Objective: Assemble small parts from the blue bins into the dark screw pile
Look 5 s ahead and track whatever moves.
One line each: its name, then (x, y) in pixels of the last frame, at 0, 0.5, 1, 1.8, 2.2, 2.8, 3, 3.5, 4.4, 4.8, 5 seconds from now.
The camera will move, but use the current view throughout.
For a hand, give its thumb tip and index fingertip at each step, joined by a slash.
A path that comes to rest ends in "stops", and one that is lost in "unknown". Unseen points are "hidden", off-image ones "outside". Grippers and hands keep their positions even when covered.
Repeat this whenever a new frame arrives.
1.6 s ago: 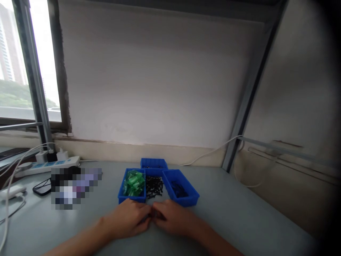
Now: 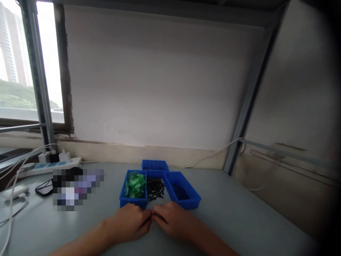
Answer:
small black screw: (152, 216) (152, 215) (152, 213) (152, 212) (151, 211) (152, 211) hidden hidden (154, 198) hidden hidden
left hand: (146, 222)/(145, 222) (149, 219)/(147, 219) (147, 220)/(146, 220) (146, 215)/(144, 218) (146, 215)/(145, 217) (148, 214)/(148, 216) (147, 217)/(145, 222) (146, 216)/(145, 218) (145, 223)/(140, 227) stops
right hand: (154, 217)/(156, 221) (155, 218)/(154, 221) (155, 217)/(155, 221) (154, 217)/(157, 221) (154, 214)/(156, 220) (155, 214)/(156, 221) (154, 215)/(158, 223) (159, 224)/(152, 220) (161, 200)/(156, 203) (155, 205)/(151, 206) (155, 207)/(151, 210)

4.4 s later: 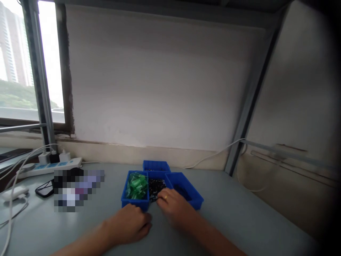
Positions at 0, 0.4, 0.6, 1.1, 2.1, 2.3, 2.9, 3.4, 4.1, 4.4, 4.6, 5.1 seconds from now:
left hand: (146, 225)/(141, 229) (146, 226)/(142, 230) (147, 225)/(143, 229) (148, 225)/(145, 228) (147, 219)/(147, 221) (147, 220)/(146, 222) (150, 221)/(148, 224) (146, 222)/(147, 223) (148, 221)/(147, 225) (150, 222)/(146, 227) (149, 224)/(147, 227) (147, 222)/(146, 223)
right hand: (163, 201)/(158, 204) (156, 207)/(152, 207) (156, 208)/(153, 211) (161, 208)/(154, 212) (156, 218)/(157, 220) (156, 219)/(156, 221) (155, 221)/(155, 225) (156, 223)/(157, 224) (156, 222)/(157, 224) (156, 227)/(156, 229) (157, 225)/(155, 225) (156, 222)/(157, 224)

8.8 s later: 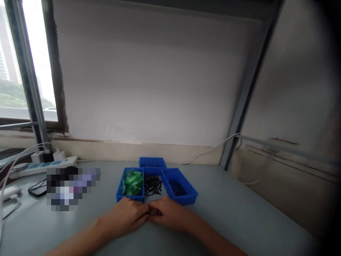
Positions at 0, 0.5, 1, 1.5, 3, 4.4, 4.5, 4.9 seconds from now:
right hand: (151, 220)/(154, 221) (154, 217)/(156, 221) (150, 220)/(155, 219) (153, 215)/(154, 217) (152, 219)/(153, 217) (153, 214)/(148, 213) (152, 215)/(150, 216) (152, 217)/(153, 220)

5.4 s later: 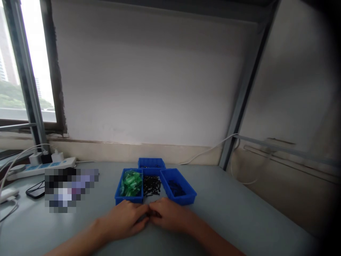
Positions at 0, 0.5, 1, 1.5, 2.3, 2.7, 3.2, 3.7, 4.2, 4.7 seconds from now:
right hand: (151, 220)/(151, 222) (148, 221)/(150, 221) (149, 219)/(150, 221) (150, 219)/(151, 221) (149, 220)/(149, 220) (151, 221)/(149, 221) (149, 215)/(150, 217) (150, 218)/(149, 222) (151, 217)/(150, 220) (151, 211)/(153, 218)

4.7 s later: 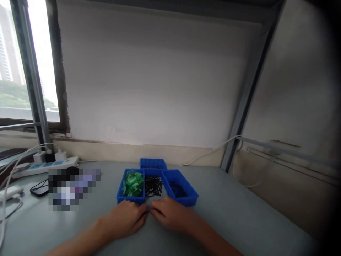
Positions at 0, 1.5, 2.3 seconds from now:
left hand: (144, 215)/(141, 217) (141, 221)/(138, 226) (141, 220)/(139, 225)
right hand: (152, 212)/(154, 219) (154, 212)/(146, 208) (152, 210)/(145, 206)

